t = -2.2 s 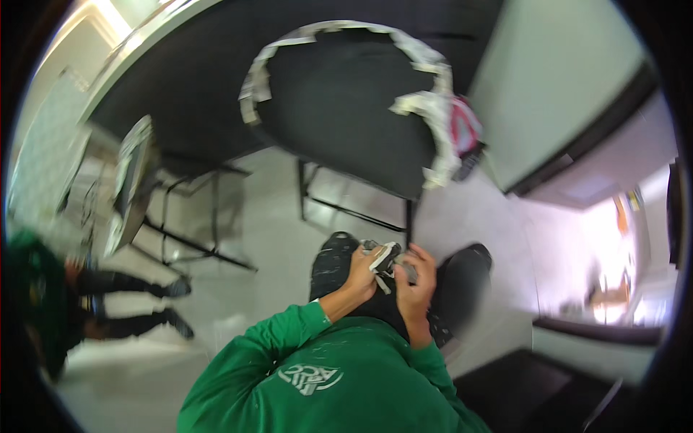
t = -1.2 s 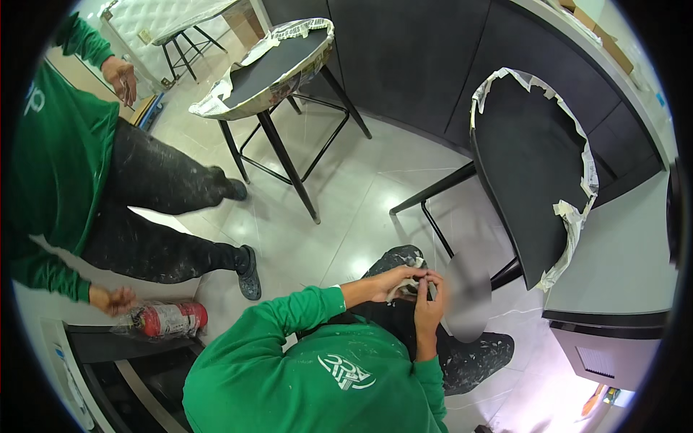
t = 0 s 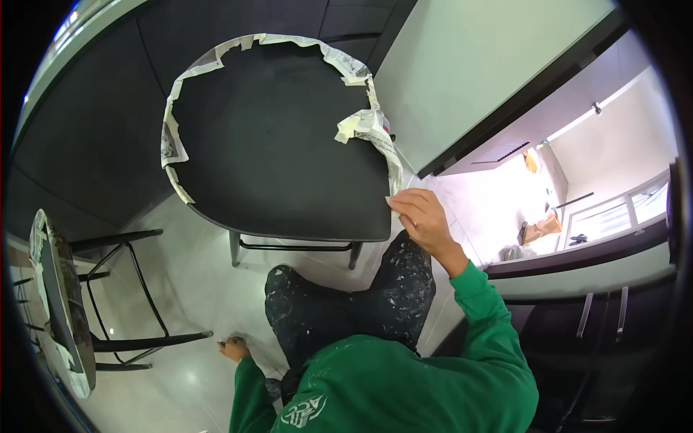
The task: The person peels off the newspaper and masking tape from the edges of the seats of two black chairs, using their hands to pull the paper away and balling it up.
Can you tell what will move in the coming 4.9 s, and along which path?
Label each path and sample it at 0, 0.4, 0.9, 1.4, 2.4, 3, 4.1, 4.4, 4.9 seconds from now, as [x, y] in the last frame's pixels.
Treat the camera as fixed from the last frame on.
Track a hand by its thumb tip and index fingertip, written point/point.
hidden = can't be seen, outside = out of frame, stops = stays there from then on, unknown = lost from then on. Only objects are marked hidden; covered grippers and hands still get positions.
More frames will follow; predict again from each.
small wad of newspaper and tape: [234, 343] [238, 343] [245, 344] [254, 344] stops
paint-stained newspaper piece: [372, 132] [372, 132] [365, 135] [364, 135] [361, 132] [360, 133] [357, 136] [352, 131] [339, 138]
left hand: [237, 338]/[236, 337] [220, 336]/[211, 334] [294, 219]/[284, 185] [305, 164]/[296, 140] [300, 165]/[291, 142] [303, 164]/[292, 146] [371, 238]/[366, 209] [356, 235]/[353, 219] [323, 233]/[333, 216]
right hand: [402, 213]/[393, 203] [394, 208]/[392, 200] [387, 204]/[385, 195] [385, 202]/[386, 197] [379, 200]/[380, 194] [382, 201]/[381, 194] [379, 207]/[379, 202] [371, 210]/[370, 202] [361, 199]/[361, 191]

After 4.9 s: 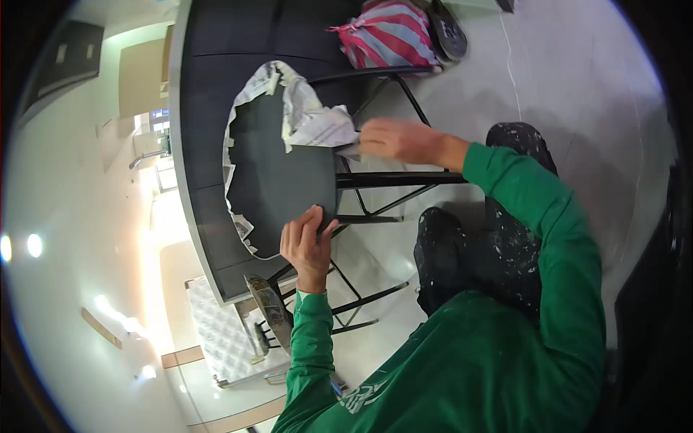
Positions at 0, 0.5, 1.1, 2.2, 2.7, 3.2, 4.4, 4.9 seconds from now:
black chair: [281, 179] [274, 171] [276, 183] [320, 164] [320, 164] [306, 164] [290, 177] [301, 163]
paint-stained newspaper piece: [316, 121] [311, 115] [384, 52] [203, 207] [391, 332] [434, 310] [421, 299] [421, 299]
strip of masking tape: hidden hidden hidden hidden [271, 131] [271, 131] [271, 131] [321, 169]
left hand: [334, 221]/[318, 213] [323, 222]/[303, 226] [322, 248]/[303, 243] [245, 254]/[249, 236] [387, 343]/[382, 344] [442, 306]/[437, 307] [277, 267]/[256, 266] [276, 266]/[254, 264]
right hand: [369, 156]/[358, 151] [352, 103]/[345, 99] [422, 17]/[416, 13] [175, 246]/[153, 217] [415, 331]/[409, 321] [350, 126]/[314, 140] [335, 153]/[314, 152] [325, 143]/[318, 139]

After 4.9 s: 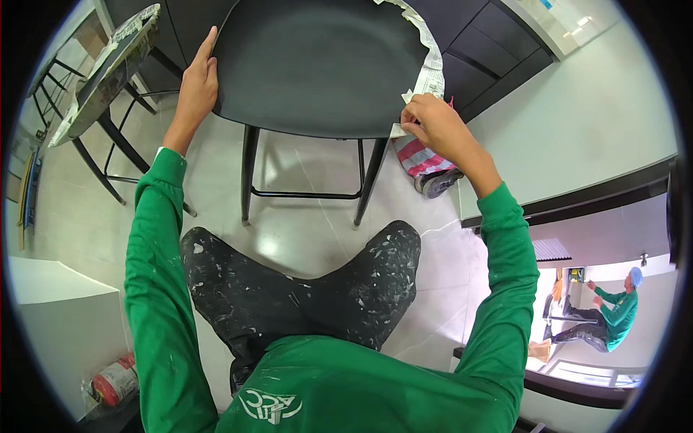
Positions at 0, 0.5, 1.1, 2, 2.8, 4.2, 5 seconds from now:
black chair: [319, 67] [322, 73] [275, 70] [316, 62] stops
strip of masking tape: [397, 130] [405, 143] [303, 161] [168, 202] [189, 208] hidden hidden
left hand: [211, 57]/[212, 27] [212, 56]/[217, 24] [205, 54]/[215, 29] [167, 209]/[165, 201] [175, 211]/[181, 204] [360, 69]/[358, 47] [370, 69]/[366, 57]
right hand: [406, 127]/[408, 122] [408, 154]/[411, 149] [292, 183]/[295, 183] [364, 194]/[370, 178] [416, 129]/[418, 124] [420, 136]/[423, 127] [430, 135]/[429, 122]

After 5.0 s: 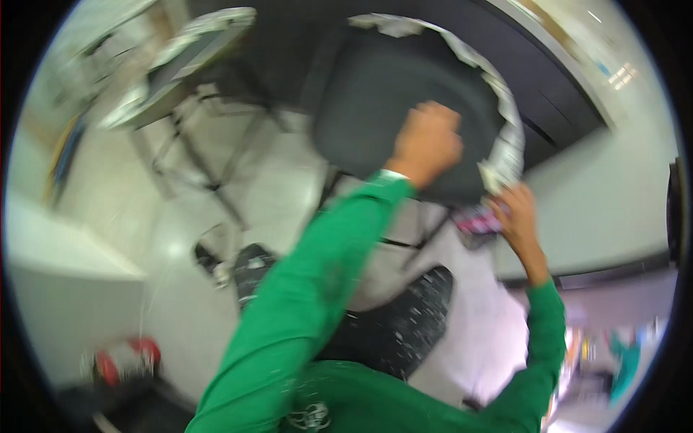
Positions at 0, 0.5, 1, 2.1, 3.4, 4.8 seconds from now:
large newspaper sheet with tape: [506, 152] [504, 157] [496, 155] [503, 152] [517, 171] [512, 155]
left hand: [454, 136]/[451, 122] [451, 136]/[448, 122] [439, 128]/[437, 110] [446, 140]/[444, 125] [444, 138]/[441, 125] [451, 142]/[446, 128]
right hand: [494, 207]/[495, 195] [493, 205]/[495, 198] [474, 212]/[480, 207] [490, 175]/[491, 154] [500, 201]/[507, 184] [491, 202]/[494, 198]

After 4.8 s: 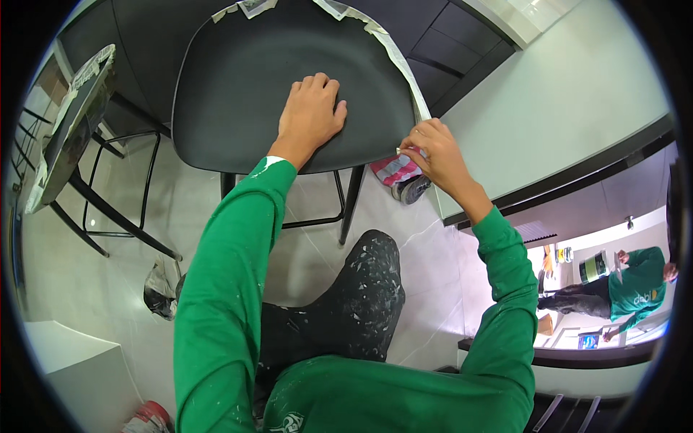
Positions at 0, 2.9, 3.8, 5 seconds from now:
black chair: [290, 92] [269, 92] [310, 118] [246, 158]
large newspaper sheet with tape: [415, 95] [459, 171] hidden [430, 85]
left hand: [342, 103]/[334, 90] [222, 169]/[245, 162] [279, 87]/[263, 66] [243, 89]/[229, 79]
right hand: [406, 153]/[408, 147] [509, 171]/[509, 165] [361, 163]/[366, 150] [437, 41]/[429, 20]

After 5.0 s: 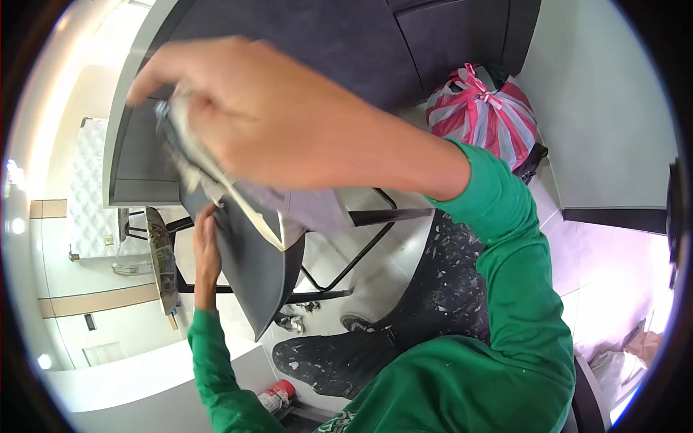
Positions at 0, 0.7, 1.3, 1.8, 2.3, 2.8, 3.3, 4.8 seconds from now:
black chair: [254, 260] [225, 229] [243, 218] [243, 214] [252, 230] [197, 303] stops
large newspaper sheet with tape: [265, 200] [295, 85] [319, 199] [319, 243] [345, 266] [140, 390] [156, 362] [296, 313]
left hand: [215, 220]/[211, 201] [299, 296]/[283, 284] [295, 323]/[281, 315] [235, 309]/[223, 299] [238, 308]/[226, 298] [155, 428]/[120, 316] [133, 351]/[128, 332] [294, 298]/[301, 305]
right hand: [203, 121]/[163, 117] outside [268, 89]/[278, 99] [289, 136]/[283, 160] [333, 208]/[320, 205] unknown

